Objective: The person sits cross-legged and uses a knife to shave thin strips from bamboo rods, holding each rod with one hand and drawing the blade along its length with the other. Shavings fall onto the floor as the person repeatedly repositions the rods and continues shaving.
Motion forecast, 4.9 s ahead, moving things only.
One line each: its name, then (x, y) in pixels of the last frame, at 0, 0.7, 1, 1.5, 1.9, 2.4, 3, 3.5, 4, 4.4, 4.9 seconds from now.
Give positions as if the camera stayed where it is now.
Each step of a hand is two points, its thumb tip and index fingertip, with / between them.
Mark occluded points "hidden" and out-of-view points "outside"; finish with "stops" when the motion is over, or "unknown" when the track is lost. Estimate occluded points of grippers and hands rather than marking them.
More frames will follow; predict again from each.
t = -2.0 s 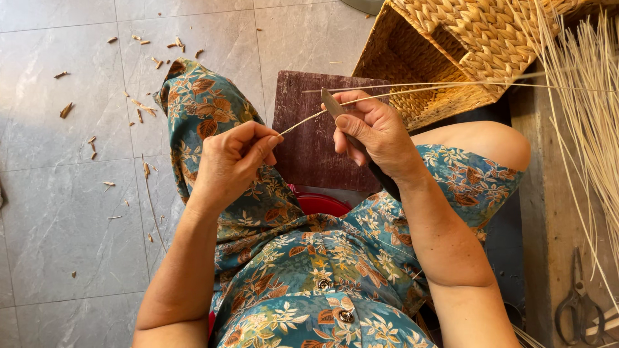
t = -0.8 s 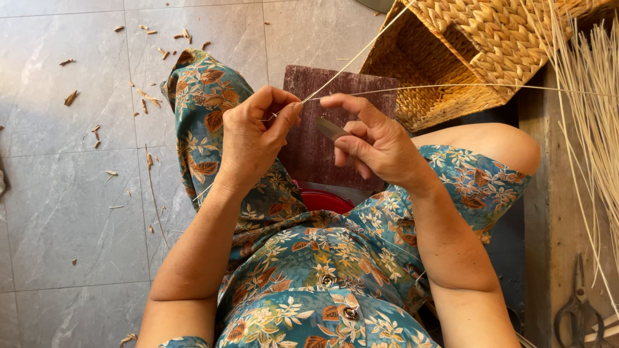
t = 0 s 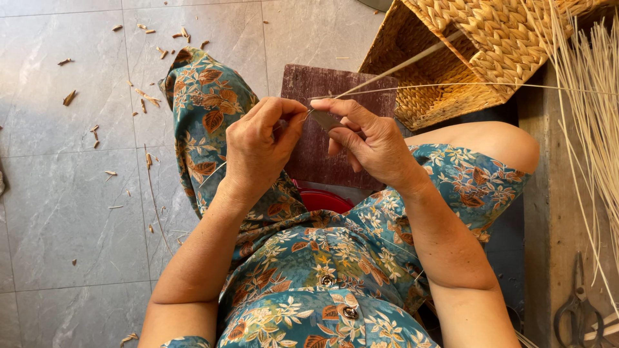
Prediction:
black-handled knife: (334, 126) (392, 117) (492, 108) (363, 136) (413, 113) (363, 135) (411, 120) (398, 121) (440, 68) (423, 75) (405, 79)
thin bamboo strip: (311, 109) (306, 104) (279, 99) (305, 109) (298, 109) (294, 132) (310, 104) (283, 126) (230, 98) (228, 98) (221, 78)
thin bamboo strip: (517, 85) (517, 85) (517, 85) (517, 85) (517, 85) (517, 85) (517, 85) (517, 85) (517, 85) (609, 98) (555, 91)
left hand: (303, 114)/(298, 109) (284, 114)/(281, 112) (252, 110)/(251, 109) (269, 127)/(267, 123) (202, 151)/(204, 146) (257, 129)/(256, 107) (261, 126)/(273, 126) (248, 143)/(259, 140) (226, 110)/(235, 111) (227, 109)/(234, 114) (217, 90)/(228, 96)
right hand: (330, 135)/(319, 103) (379, 97)/(379, 68) (533, 53)/(563, 19) (349, 99)/(342, 81) (419, 59)/(410, 51) (351, 92)/(339, 84) (410, 73)/(399, 65) (395, 71)/(382, 63) (425, 78)/(444, 55) (422, 89)/(426, 84) (388, 82)/(387, 78)

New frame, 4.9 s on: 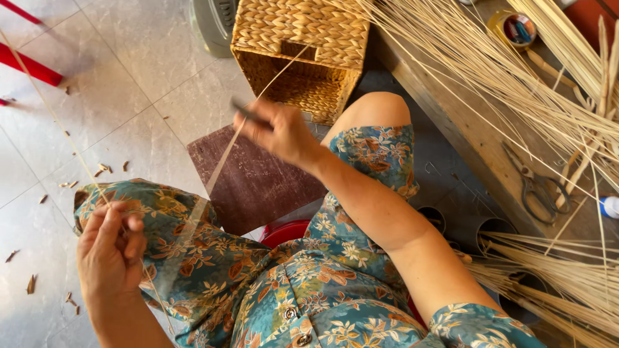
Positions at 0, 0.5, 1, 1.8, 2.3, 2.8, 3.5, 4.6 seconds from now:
black-handled knife: (251, 114) (216, 243) (229, 277) (285, 93) (402, 117) (416, 170) (409, 181) (464, 94)
thin bamboo strip: (106, 201) (199, 144) (161, 144) (99, 175) (159, 222) (149, 260) (225, 257) (219, 252)
thin bamboo strip: (259, 99) (211, 217) (186, 212) (102, 189) (154, 226) (168, 252) (240, 253) (244, 241)
left hand: (109, 211)/(123, 211) (194, 124)/(205, 121) (136, 88)/(155, 80) (184, 134)/(194, 115) (148, 230)/(163, 211) (100, 285)/(108, 267) (315, 252)/(327, 239) (84, 262)/(90, 259)
right hand: (238, 124)/(239, 121) (228, 252)/(221, 244) (241, 283)/(226, 279) (257, 86)/(252, 80) (373, 112)/(373, 110) (395, 171)/(395, 168) (389, 180)/(387, 175) (450, 101)/(467, 88)

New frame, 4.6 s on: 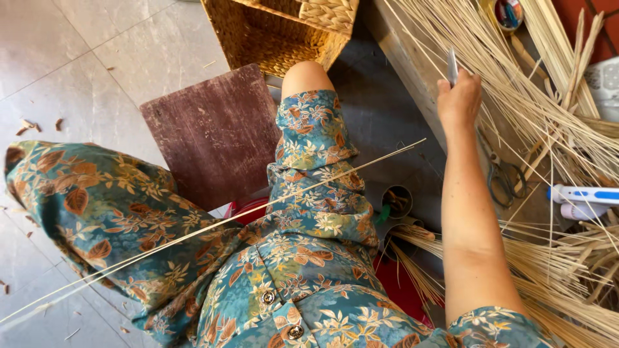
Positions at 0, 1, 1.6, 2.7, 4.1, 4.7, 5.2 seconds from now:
black-handled knife: (453, 73) (520, 136) (383, 120) (294, 174) (267, 177) (298, 156) (335, 125)
thin bamboo strip: (474, 87) (432, 90) (158, 188) (228, 188) (231, 164) (239, 142) (276, 109)
left hand: (10, 245)/(19, 240) (134, 196)/(126, 181) (155, 198)/(157, 187) (188, 230)/(192, 217) (217, 175)/(210, 169) (24, 168)/(47, 177) outside
right hand: (439, 79)/(457, 67) (493, 137)/(501, 128) (364, 125)/(363, 98) (283, 169)/(268, 138) (263, 178)/(248, 145) (294, 148)/(283, 113) (337, 121)/(329, 92)

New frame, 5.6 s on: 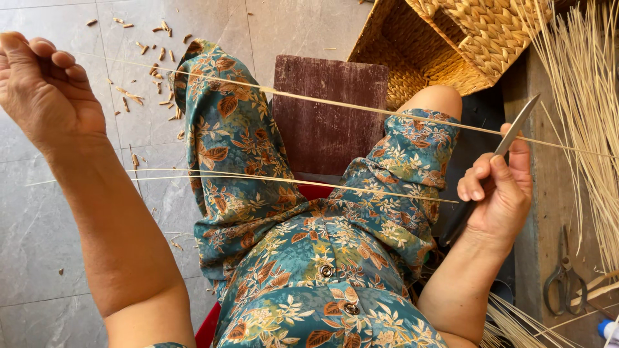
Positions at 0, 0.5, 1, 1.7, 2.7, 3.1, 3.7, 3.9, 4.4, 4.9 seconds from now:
black-handled knife: (495, 164) (534, 174) (502, 170) (419, 166) (393, 168) (444, 161) (438, 167) (482, 169) (417, 172) (503, 190)
thin bamboo strip: (445, 123) (519, 128) (500, 128) (388, 138) (344, 155) (347, 151) (331, 150) (351, 146) (335, 159) (314, 154)
left hand: (10, 46)/(34, 58) outside/(4, 45) (68, 57)/(56, 54) (351, 147)/(351, 140) (281, 188)/(288, 166) (265, 171)/(276, 157) (281, 163)/(285, 152) (225, 157)/(232, 146) (318, 165)/(319, 156) (223, 155)/(232, 148)
right hand: (501, 158)/(509, 135) (543, 163)/(553, 150) (512, 155)/(522, 134) (418, 159)/(420, 128) (390, 165)/(390, 137) (441, 151)/(442, 133) (441, 153)/(439, 134) (488, 154)/(488, 135) (415, 160)/(410, 143) (516, 172)/(519, 154)

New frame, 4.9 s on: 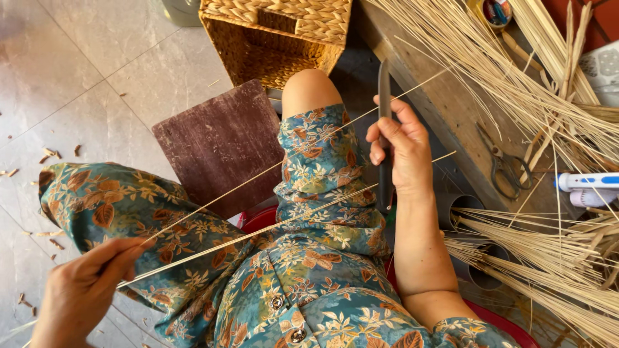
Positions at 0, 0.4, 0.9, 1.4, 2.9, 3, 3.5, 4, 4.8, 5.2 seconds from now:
black-handled knife: (385, 137) (401, 131) (433, 136) (300, 193) (326, 165) (336, 153) (316, 152) (281, 179) (305, 161) (342, 138)
thin bamboo strip: (208, 205) (216, 202) (175, 212) (241, 176) (264, 166) (261, 164) (239, 166) (233, 168) (210, 163) (252, 128)
left hand: (133, 253)/(141, 240) (116, 262)/(127, 239) (138, 235)/(147, 225) (215, 198)/(218, 190) (239, 187)/(240, 182) (219, 192)/(219, 188) (196, 201)/(197, 197) (221, 180)/(215, 166) (148, 167)/(144, 172) (21, 206)/outside
right hand: (383, 118)/(378, 101) (403, 114)/(400, 96) (444, 108)/(445, 89) (291, 188)/(279, 154) (316, 151)/(308, 128) (328, 139)/(323, 113) (310, 139)/(302, 116) (274, 170)/(262, 146) (301, 147)/(293, 115) (340, 122)/(337, 90)

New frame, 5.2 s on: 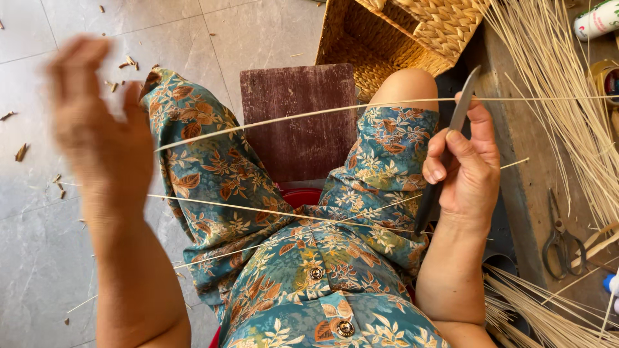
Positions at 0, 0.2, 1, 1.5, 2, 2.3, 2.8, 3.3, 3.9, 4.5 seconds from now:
black-handled knife: (447, 150) (434, 145) (363, 171) (357, 172) (366, 173) (373, 173) (401, 160) (465, 153) (399, 165) (424, 156)
thin bamboo strip: (358, 106) (340, 114) (338, 119) (335, 116) (335, 112) (335, 110) (347, 131) (308, 156) (317, 146) (304, 147)
left hand: (145, 93)/(139, 65) (305, 134)/(309, 112) (336, 121)/(336, 121) (334, 119)/(335, 120) (328, 111)/(328, 118) (328, 111)/(328, 118) (323, 142)/(322, 141) (279, 161)/(281, 155) (300, 156)/(303, 144) (269, 157)/(269, 151)
right hand: (455, 132)/(463, 100) (440, 129)/(447, 94) (361, 162)/(356, 117) (354, 162)/(349, 115) (367, 163)/(360, 118) (375, 163)/(375, 109) (402, 147)/(410, 100) (473, 142)/(479, 115) (398, 148)/(402, 114) (425, 138)/(428, 115)

